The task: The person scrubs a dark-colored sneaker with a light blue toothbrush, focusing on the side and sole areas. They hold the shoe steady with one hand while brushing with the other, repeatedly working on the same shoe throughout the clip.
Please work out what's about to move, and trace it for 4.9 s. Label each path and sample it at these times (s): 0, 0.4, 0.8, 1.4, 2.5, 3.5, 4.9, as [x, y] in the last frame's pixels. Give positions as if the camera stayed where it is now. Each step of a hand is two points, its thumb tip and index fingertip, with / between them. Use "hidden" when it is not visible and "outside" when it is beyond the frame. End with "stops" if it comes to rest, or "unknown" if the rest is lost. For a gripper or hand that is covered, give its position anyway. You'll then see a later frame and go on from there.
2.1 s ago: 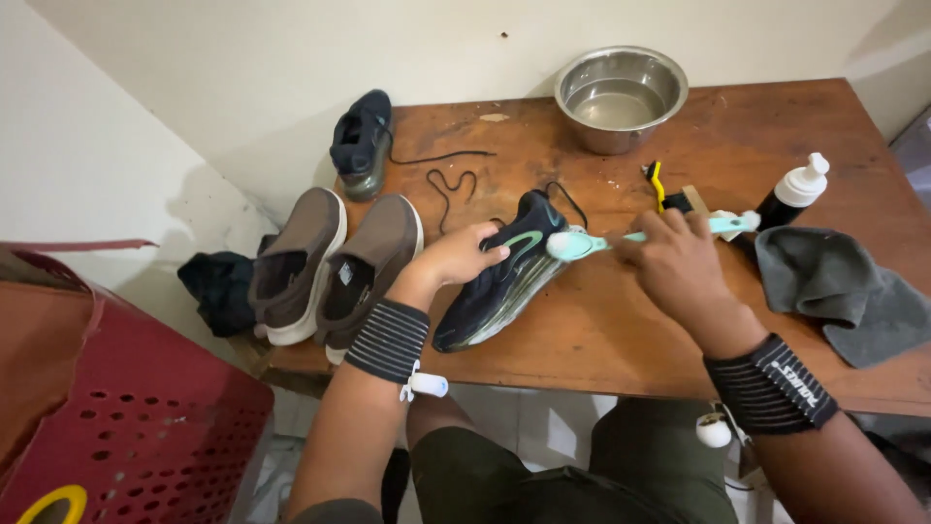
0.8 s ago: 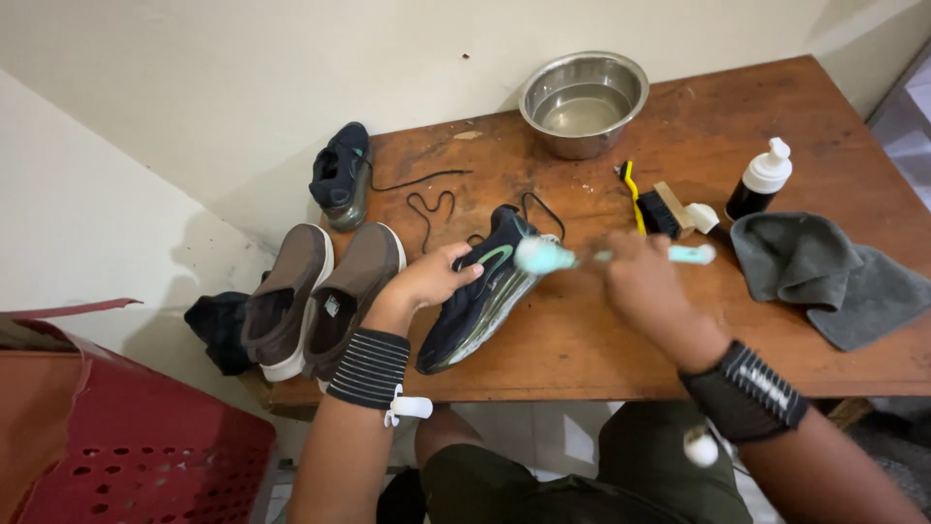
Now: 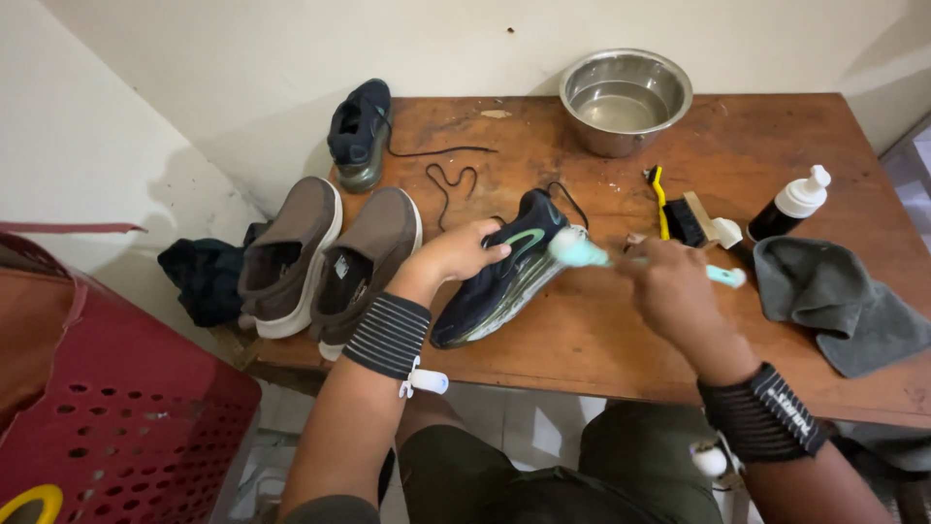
light blue long-handled brush: [644, 263] [618, 277] [627, 275] [645, 267] [663, 252] [617, 288] [574, 283]
right hand: [642, 273]/[622, 275] [612, 290]/[607, 298] [616, 286]/[606, 288] [642, 283]/[626, 281] [649, 265]/[648, 261] [611, 309]/[597, 305] [573, 302]/[550, 308]

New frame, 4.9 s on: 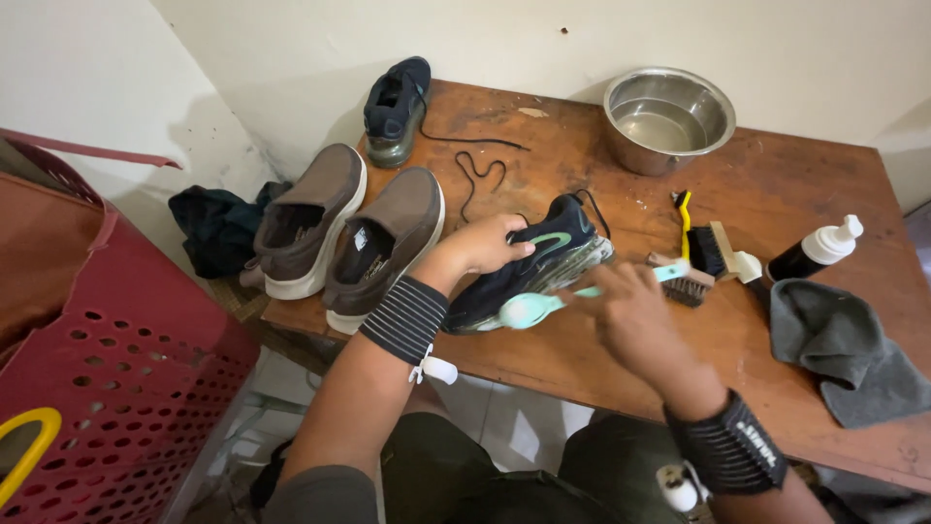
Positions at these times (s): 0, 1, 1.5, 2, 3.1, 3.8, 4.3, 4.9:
light blue long-handled brush: [594, 291] [678, 263] [580, 307] [692, 274] [665, 286] [630, 296] [616, 279] [635, 258]
right hand: [590, 310]/[565, 313] [668, 285]/[653, 279] [578, 320]/[554, 319] [678, 293]/[663, 282] [651, 302]/[646, 299] [622, 313]/[600, 312] [607, 296]/[584, 294] [621, 274]/[601, 271]

